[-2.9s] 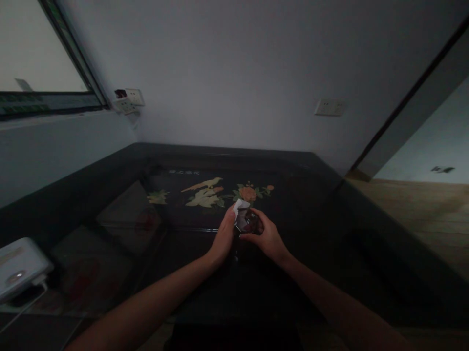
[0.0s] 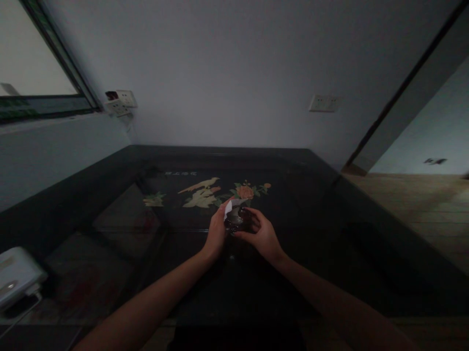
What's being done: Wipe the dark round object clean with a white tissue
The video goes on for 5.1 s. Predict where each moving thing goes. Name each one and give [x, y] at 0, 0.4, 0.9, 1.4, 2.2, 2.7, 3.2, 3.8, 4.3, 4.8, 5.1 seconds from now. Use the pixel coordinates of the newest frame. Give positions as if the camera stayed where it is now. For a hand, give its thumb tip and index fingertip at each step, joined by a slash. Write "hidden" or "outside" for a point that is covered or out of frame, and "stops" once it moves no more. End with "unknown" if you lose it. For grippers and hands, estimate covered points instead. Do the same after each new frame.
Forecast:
dark round glass object: [240, 220] [243, 216] [248, 221] [236, 228] [248, 218] [240, 223] [240, 224] [244, 222] [247, 215] stops
white tissue: [231, 207] [234, 210] [238, 220] [232, 208] [237, 220] [234, 206] [232, 209] [232, 211] [234, 212] [236, 214] [234, 216]
left hand: [224, 205]/[234, 204] [231, 208]/[235, 200] [231, 211]/[233, 203] [229, 207]/[234, 208] [231, 214]/[231, 204] [229, 207]/[236, 210] [227, 207]/[235, 211] [228, 212]/[234, 209] stops
right hand: [234, 235]/[243, 209] [239, 227]/[249, 207] [237, 231]/[246, 212] [230, 244]/[240, 215] [238, 231]/[249, 209] [234, 239]/[244, 211] [233, 240]/[243, 212] [236, 235]/[247, 209] [241, 225]/[253, 206] stops

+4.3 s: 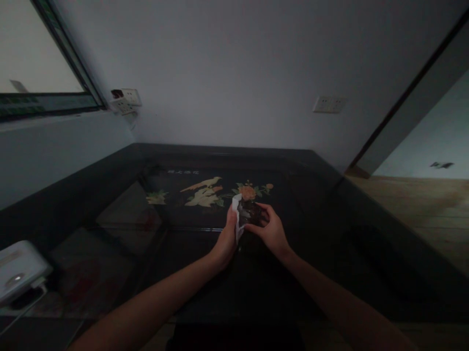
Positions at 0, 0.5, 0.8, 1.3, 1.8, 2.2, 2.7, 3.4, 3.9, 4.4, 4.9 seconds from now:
dark round glass object: [249, 214] [251, 213] [249, 215] [245, 221] [244, 222] [251, 220] [244, 223] [239, 224] [246, 221] stops
right hand: [243, 225]/[255, 205] [243, 224]/[255, 205] [241, 227]/[253, 207] [237, 233]/[248, 210] [235, 238]/[247, 211] [241, 231]/[249, 212] [236, 240]/[246, 213] [238, 238]/[245, 213] [239, 236]/[247, 213] stops

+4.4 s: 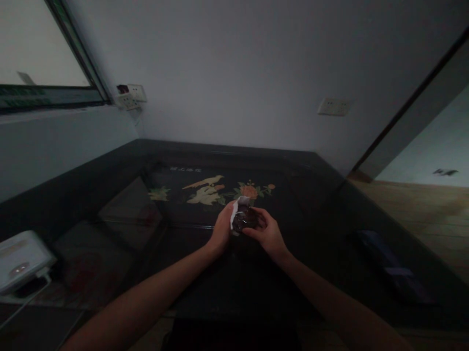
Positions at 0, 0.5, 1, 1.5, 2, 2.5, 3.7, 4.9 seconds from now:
right hand: [242, 231]/[250, 211] [240, 234]/[249, 213] [241, 234]/[249, 211] [238, 239]/[246, 210] [248, 227]/[254, 201] [243, 224]/[252, 202] [238, 241]/[244, 207] [240, 241]/[245, 210]

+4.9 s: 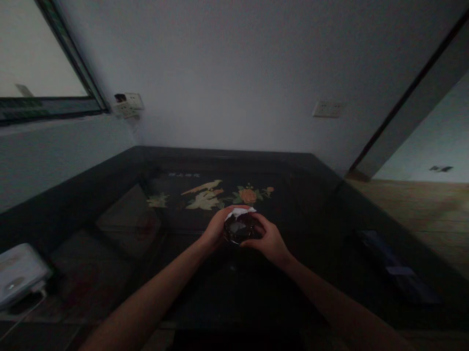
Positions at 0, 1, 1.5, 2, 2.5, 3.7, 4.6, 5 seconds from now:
dark round glass object: [240, 229] [248, 225] [247, 223] [245, 226] [252, 222] [250, 221] [244, 221] [257, 212]
left hand: [238, 208]/[248, 208] [232, 215]/[233, 204] [232, 214]/[236, 207] [232, 210]/[239, 207] [237, 220]/[232, 206] [235, 216]/[232, 204] [233, 207]/[241, 204] [235, 210]/[244, 203]
right hand: [239, 246]/[244, 214] [239, 238]/[251, 212] [240, 235]/[251, 213] [239, 239]/[251, 214] [241, 234]/[255, 214] [240, 235]/[254, 214] [245, 237]/[253, 211] [252, 225]/[261, 205]

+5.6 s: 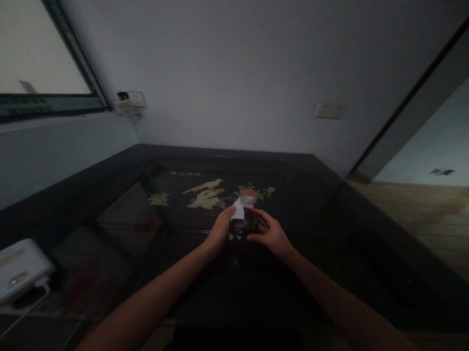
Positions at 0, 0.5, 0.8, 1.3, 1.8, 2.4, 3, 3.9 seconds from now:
dark round glass object: [243, 224] [251, 215] [244, 222] [251, 217] [249, 217] [253, 213] [259, 210] [250, 216]
white tissue: [241, 207] [241, 213] [241, 205] [238, 216] [237, 208] [241, 212] [247, 214] [237, 211]
right hand: [246, 239]/[249, 211] [250, 229]/[255, 204] [246, 238]/[249, 210] [249, 233]/[253, 206] [249, 233]/[252, 206] [252, 227]/[255, 205] [255, 220]/[258, 203] [252, 226]/[254, 204]

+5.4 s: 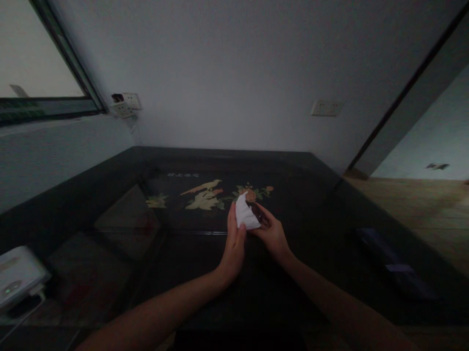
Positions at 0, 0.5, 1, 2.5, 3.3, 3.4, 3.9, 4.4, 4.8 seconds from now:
dark round glass object: [256, 214] [246, 221] [243, 224] [247, 221] [254, 212] [255, 213] [241, 220] [245, 221] [248, 218]
white tissue: [245, 214] [237, 208] [238, 204] [237, 207] [243, 211] [243, 210] [240, 197] [240, 203] [243, 201]
left hand: [243, 222]/[235, 205] [231, 211]/[234, 202] [232, 206]/[238, 206] [235, 210]/[240, 203] [243, 223]/[236, 204] [242, 221]/[237, 202] [231, 206]/[242, 205] [234, 209]/[238, 203] [238, 208]/[243, 202]
right hand: [246, 227]/[253, 202] [241, 234]/[249, 206] [240, 238]/[248, 207] [242, 236]/[250, 207] [247, 229]/[252, 204] [247, 230]/[252, 204] [244, 235]/[249, 207] [243, 239]/[247, 209] [247, 231]/[252, 205]

